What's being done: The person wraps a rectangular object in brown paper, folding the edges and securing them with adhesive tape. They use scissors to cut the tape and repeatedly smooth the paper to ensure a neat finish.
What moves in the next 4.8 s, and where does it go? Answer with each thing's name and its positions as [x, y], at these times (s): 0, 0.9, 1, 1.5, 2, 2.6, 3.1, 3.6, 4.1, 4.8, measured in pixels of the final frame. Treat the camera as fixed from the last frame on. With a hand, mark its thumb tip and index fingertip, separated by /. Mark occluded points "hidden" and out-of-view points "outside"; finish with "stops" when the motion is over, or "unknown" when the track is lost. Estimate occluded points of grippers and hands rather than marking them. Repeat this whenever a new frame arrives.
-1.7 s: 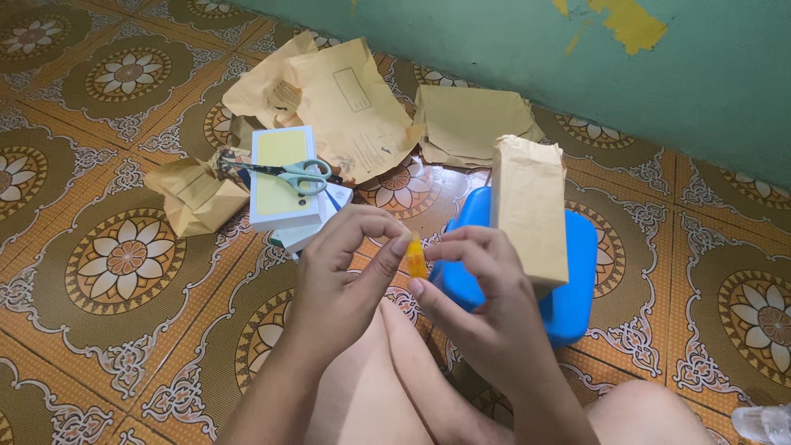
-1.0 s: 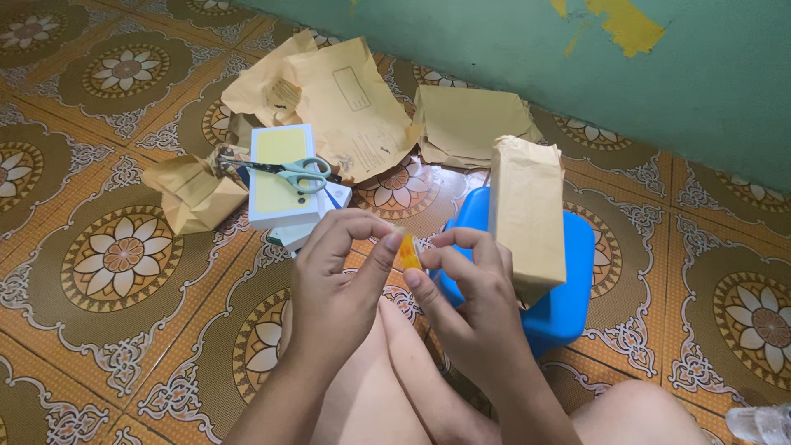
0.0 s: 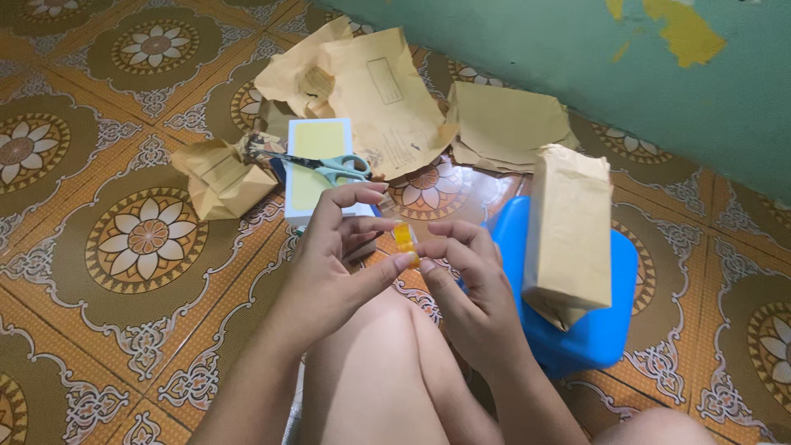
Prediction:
small yellow tape roll: [403, 237] [316, 206] [316, 205] [312, 206] [304, 204] [315, 213] [311, 210] [312, 205] [312, 204] hidden
scissors with mint handles: [328, 167] [332, 173] [336, 174] [348, 181] [387, 192] [384, 199] [382, 199] [358, 175] [336, 174] [334, 163]
left hand: [408, 263]/[378, 199] [327, 222]/[299, 168] [325, 221]/[298, 170] [317, 221]/[295, 172] [311, 218]/[288, 169] [324, 228]/[313, 178] [319, 226]/[309, 167] [318, 217]/[313, 158] [326, 217]/[309, 161] [385, 234]/[362, 166]
right hand: [426, 267]/[418, 256] [366, 192]/[366, 179] [363, 193]/[365, 178] [376, 200]/[386, 190] [414, 227]/[428, 206] [414, 224]/[421, 205] [410, 222]/[422, 206] [377, 205]/[392, 193] [348, 183]/[350, 172] [397, 189]/[395, 180]

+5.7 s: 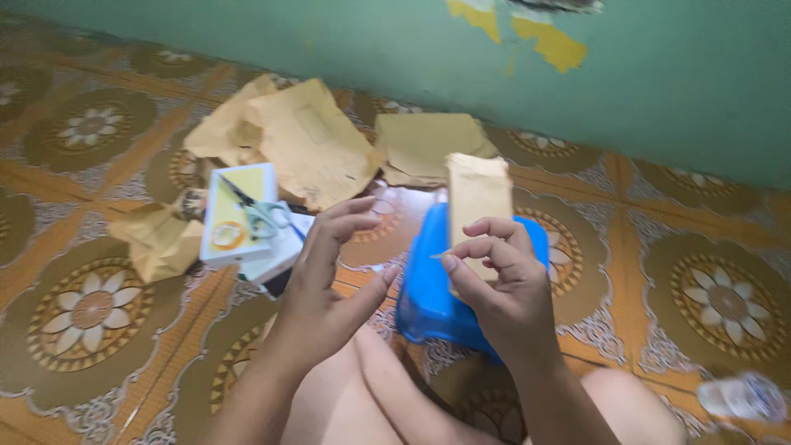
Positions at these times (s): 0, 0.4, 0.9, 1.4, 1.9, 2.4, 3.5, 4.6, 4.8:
box wrapped in brown paper: [480, 210] [480, 210] [479, 216] [478, 212] [478, 210] [479, 210] [475, 210] [474, 228] [474, 228]
left hand: [389, 276]/[371, 221] [462, 303]/[463, 255] [479, 279]/[482, 252] [479, 279]/[487, 248] [479, 278]/[488, 247] [479, 278]/[488, 248] [476, 276]/[485, 248] [378, 294]/[367, 263] [331, 290]/[319, 257]
right hand: [448, 266]/[450, 260] [517, 299]/[518, 294] [503, 297]/[504, 296] [497, 289]/[504, 291] [490, 283]/[503, 286] [492, 277]/[509, 282] [504, 275]/[517, 286] [399, 290]/[403, 280] [357, 286]/[362, 271]

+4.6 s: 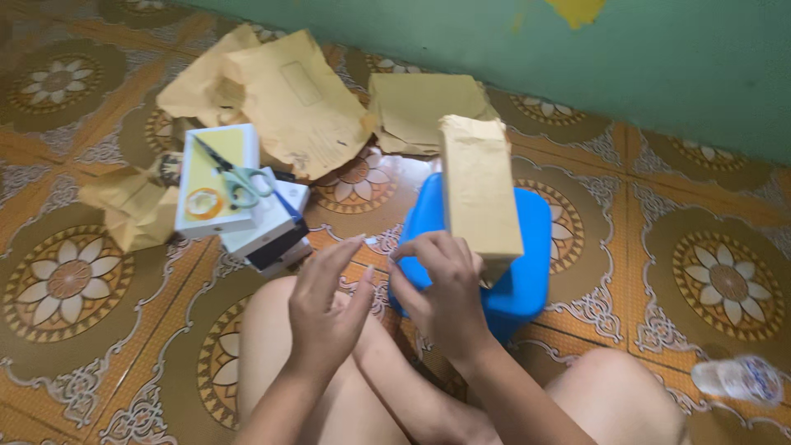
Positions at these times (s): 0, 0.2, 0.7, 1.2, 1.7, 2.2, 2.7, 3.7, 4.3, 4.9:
small yellow tape roll: [204, 204] [204, 204] [204, 204] [229, 210] [237, 181] [300, 207] [304, 221] [308, 236] [303, 237] [260, 232]
left hand: [369, 273]/[358, 240] [319, 268]/[305, 233] [243, 244]/[209, 210] [251, 229]/[212, 189] [257, 211]/[199, 158] [288, 252]/[270, 188] [302, 247]/[298, 201] [293, 220]/[287, 214] [284, 217]/[284, 218] [273, 249]/[246, 204]
right hand: [392, 270]/[397, 258] [347, 265]/[352, 249] [278, 272]/[278, 253] [264, 259]/[267, 231] [290, 201]/[284, 185] [319, 233]/[320, 220] [329, 246]/[334, 224] [325, 265]/[332, 246] [321, 258]/[332, 248] [287, 259]/[291, 244]

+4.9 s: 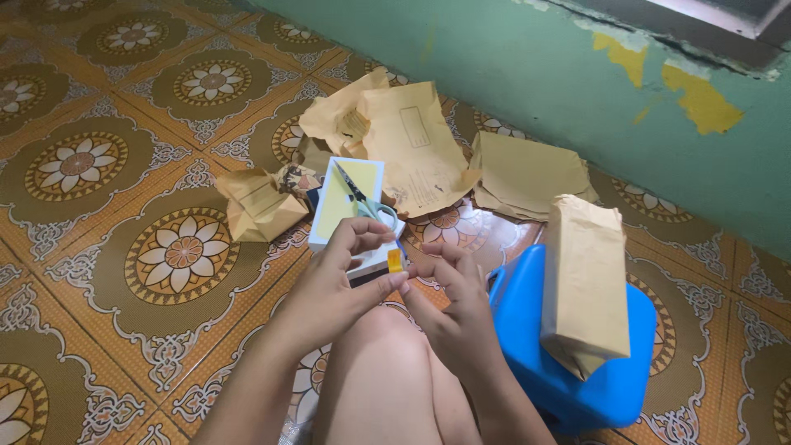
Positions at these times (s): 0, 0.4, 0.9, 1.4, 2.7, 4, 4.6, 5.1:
small yellow tape roll: [395, 261] [359, 235] [347, 227] [346, 222] [353, 226] [341, 231] [348, 222] [348, 222]
scissors with mint handles: [363, 201] [363, 201] [369, 204] [406, 210] [412, 232] [363, 211] [371, 203] [371, 203]
left hand: [402, 279]/[383, 230] [368, 255]/[349, 209] [355, 245]/[339, 204] [352, 239]/[339, 200] [356, 243]/[357, 202] [361, 241]/[349, 199] [422, 275]/[413, 234] [490, 307]/[479, 257]
right hand: [404, 288]/[409, 275] [402, 249]/[401, 235] [376, 227]/[388, 213] [427, 238]/[439, 224] [437, 256]/[444, 243] [378, 220]/[382, 207] [426, 260]/[428, 244] [499, 286]/[504, 258]

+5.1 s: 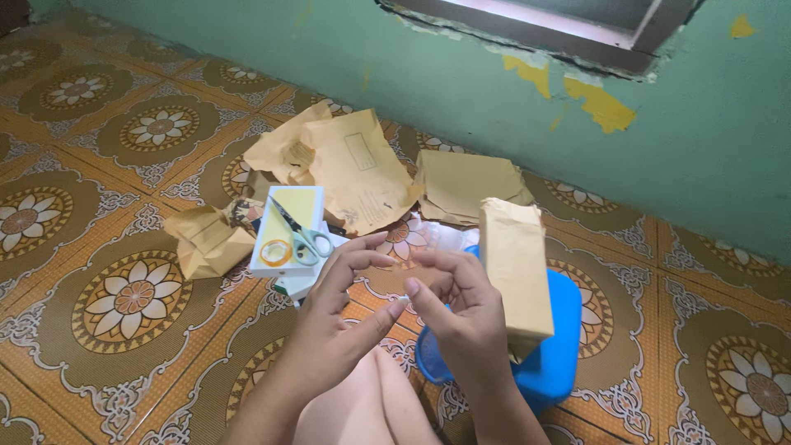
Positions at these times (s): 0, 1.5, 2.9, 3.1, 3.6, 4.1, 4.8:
box wrapped in brown paper: [515, 272] [515, 272] [518, 251] stops
left hand: [401, 306]/[387, 262] [477, 346]/[479, 301] [485, 311]/[497, 290] stops
right hand: [414, 286]/[417, 261] [529, 348]/[526, 347] [506, 320]/[504, 322] [504, 318]/[505, 322] [491, 320]/[503, 321] [493, 317]/[509, 321] [489, 317]/[517, 300]

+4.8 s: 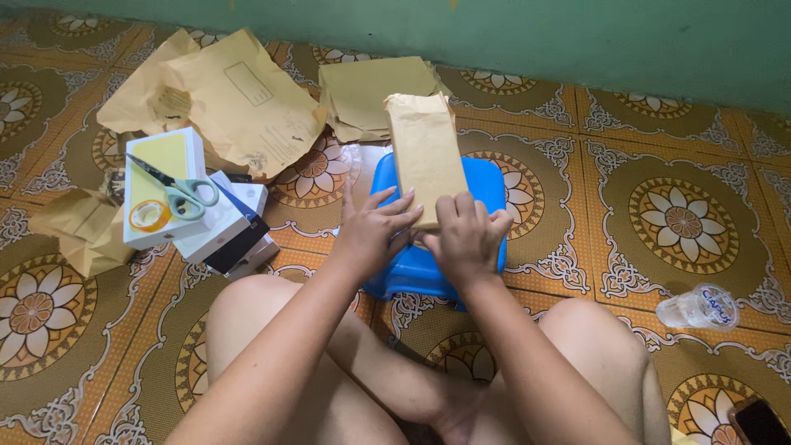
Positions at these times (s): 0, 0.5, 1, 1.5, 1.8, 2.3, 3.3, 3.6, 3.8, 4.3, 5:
box wrapped in brown paper: [426, 161] [429, 168] [433, 167] [432, 163] [433, 161] [437, 165] [443, 167] [440, 165] [437, 165] stops
left hand: [412, 237]/[421, 212] [407, 245]/[416, 206] [425, 284]/[429, 249] [425, 289]/[435, 254] [424, 303]/[437, 259] [419, 290]/[427, 253] [427, 253]/[436, 222] [435, 244]/[433, 220] [429, 247]/[431, 219] [424, 238]/[430, 219] [422, 237]/[428, 219]
right hand: [419, 238]/[440, 213] [459, 262]/[467, 247] [457, 266]/[455, 251] [457, 275]/[450, 250] [455, 277]/[448, 255] [449, 279]/[450, 251] [451, 246]/[450, 245] [449, 237]/[459, 238] [445, 239]/[456, 234] [447, 250]/[460, 204] [446, 243]/[457, 204]

